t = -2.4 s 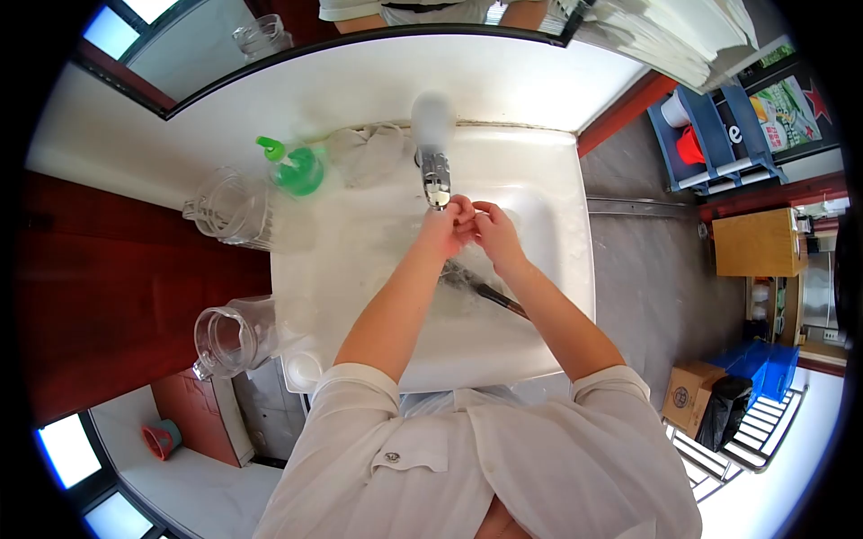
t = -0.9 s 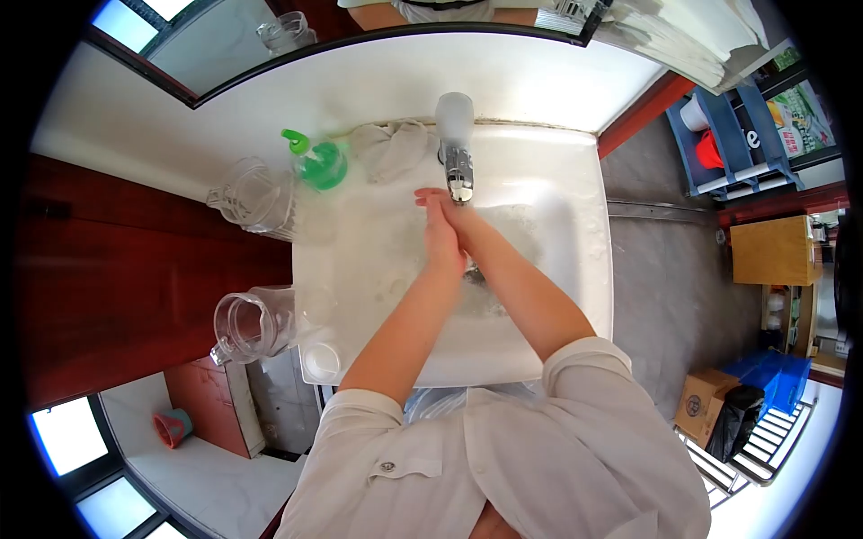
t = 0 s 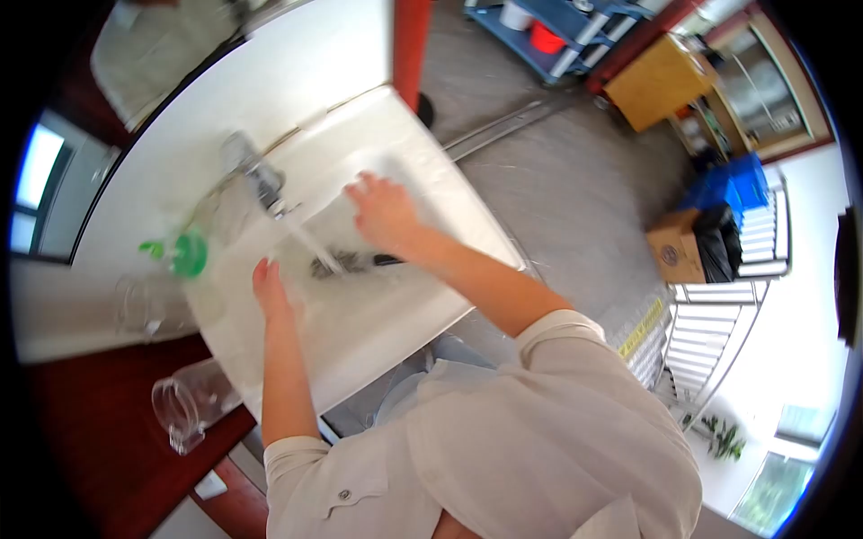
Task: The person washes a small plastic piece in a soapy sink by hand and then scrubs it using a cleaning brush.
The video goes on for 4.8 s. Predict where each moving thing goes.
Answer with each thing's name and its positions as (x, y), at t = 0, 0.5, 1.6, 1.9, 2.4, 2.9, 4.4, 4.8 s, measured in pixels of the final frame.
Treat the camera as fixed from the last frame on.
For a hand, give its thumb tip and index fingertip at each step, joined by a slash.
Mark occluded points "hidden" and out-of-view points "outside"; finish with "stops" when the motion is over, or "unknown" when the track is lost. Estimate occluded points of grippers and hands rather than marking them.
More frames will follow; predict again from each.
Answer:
small white plastic lid: hidden hidden (272, 292) (276, 291) (281, 285) (294, 278) (311, 273) (302, 275)
long-handled black and brown cleaning brush: (386, 259) (386, 259) (386, 259) (408, 253) (387, 233) (366, 246) (366, 241) (397, 273)
left hand: (274, 263)/(262, 259) (321, 319)/(308, 302) (246, 287)/(266, 278) (250, 291)/(271, 269) (255, 285)/(273, 265) (266, 269)/(287, 255) (285, 266)/(296, 256) (282, 280)/(292, 265)
right hand: (364, 218)/(352, 189) (378, 246)/(370, 231) (270, 203)/(231, 190) (341, 252)/(325, 236) (332, 244)/(313, 218) (296, 252)/(287, 228) (296, 243)/(289, 222) (319, 276)/(301, 255)

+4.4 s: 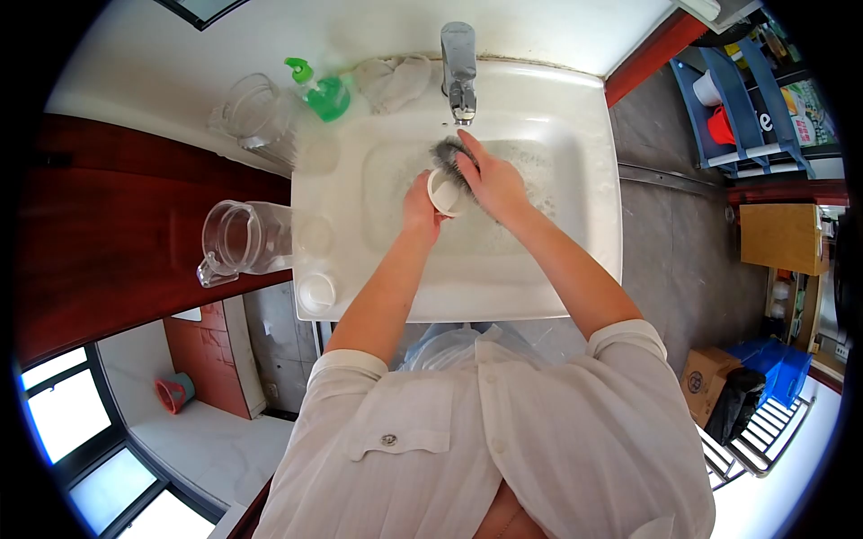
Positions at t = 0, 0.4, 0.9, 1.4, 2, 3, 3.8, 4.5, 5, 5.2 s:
small white plastic lid: (446, 193) (436, 188) (430, 193) (431, 198) (436, 208) (459, 201) (429, 206) (450, 209) (463, 247) (440, 212)
long-handled black and brown cleaning brush: (503, 197) (512, 242) (494, 223) (494, 223) (521, 210) (528, 254) (545, 232) (530, 230) (503, 208) (526, 203)
left hand: (427, 170)/(440, 168) (414, 180)/(432, 173) (412, 181)/(424, 175) (408, 184)/(422, 173) (413, 186)/(428, 184) (444, 179)/(451, 181) (412, 185)/(427, 190) (436, 190)/(442, 192) (465, 209)/(474, 216) (423, 188)/(436, 193)
right hand: (461, 158)/(463, 135) (465, 203)/(459, 172) (449, 191)/(444, 158) (452, 187)/(448, 157) (462, 201)/(453, 188) (470, 220)/(460, 206) (492, 205)/(493, 190) (480, 217)/(475, 207) (450, 218)/(437, 205) (475, 196)/(465, 181)

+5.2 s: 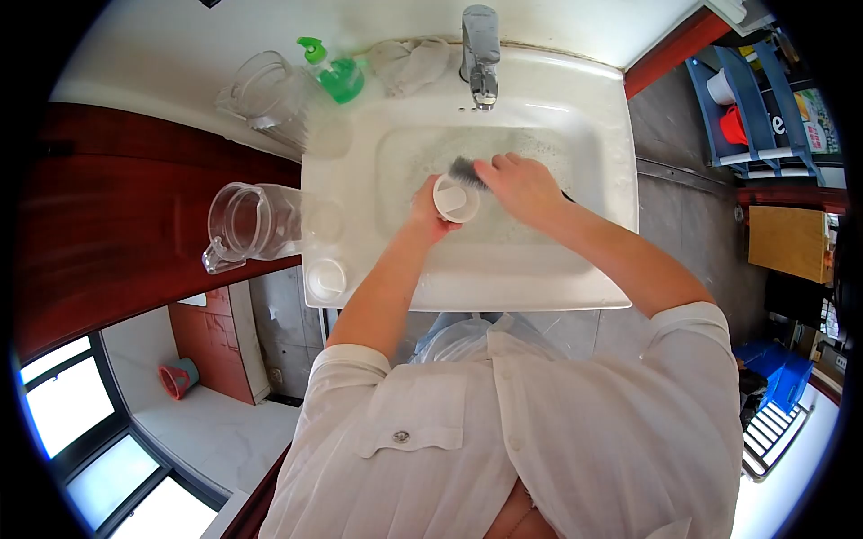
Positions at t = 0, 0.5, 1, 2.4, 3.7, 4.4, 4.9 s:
small white plastic lid: (456, 198) (457, 184) (454, 181) (477, 178) (450, 160) stops
long-handled black and brown cleaning brush: (542, 193) (531, 238) (548, 230) (537, 191) (513, 212) (553, 204) (560, 167)
left hand: (439, 173)/(452, 179) (436, 163)/(450, 167) (432, 152)/(440, 160) (461, 154)/(475, 162) (421, 157)/(441, 147) (416, 149)/(434, 138) (442, 149)/(444, 142)
right hand: (494, 183)/(484, 167) (483, 201)/(483, 193) (494, 184)/(497, 184) (474, 140)/(487, 155) (475, 146)/(481, 157) (510, 165)/(520, 155) (483, 160)/(484, 153)

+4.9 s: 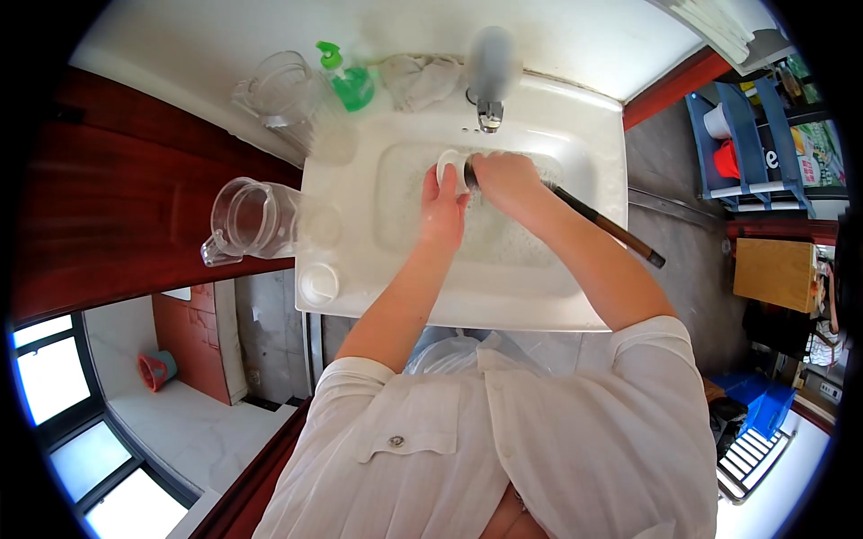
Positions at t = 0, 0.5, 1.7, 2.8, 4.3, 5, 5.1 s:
small white plastic lid: (450, 172) (454, 192) (441, 206) (443, 201) (444, 191) (449, 199) (447, 190)
long-handled black and brown cleaning brush: (556, 193) (566, 197) (540, 223) (564, 218) (617, 216) (540, 258) (519, 270)
left hand: (445, 166)/(446, 160) (465, 199)/(453, 189) (427, 181)/(438, 180) (440, 191)/(442, 183) (420, 184)/(443, 177) (437, 180)/(457, 180) (430, 172)/(443, 172)
right hand: (483, 181)/(484, 174) (483, 207)/(491, 190) (488, 220)/(485, 215) (518, 202)/(511, 198) (601, 196)/(588, 188) (504, 229)/(509, 214) (493, 246)/(493, 229)

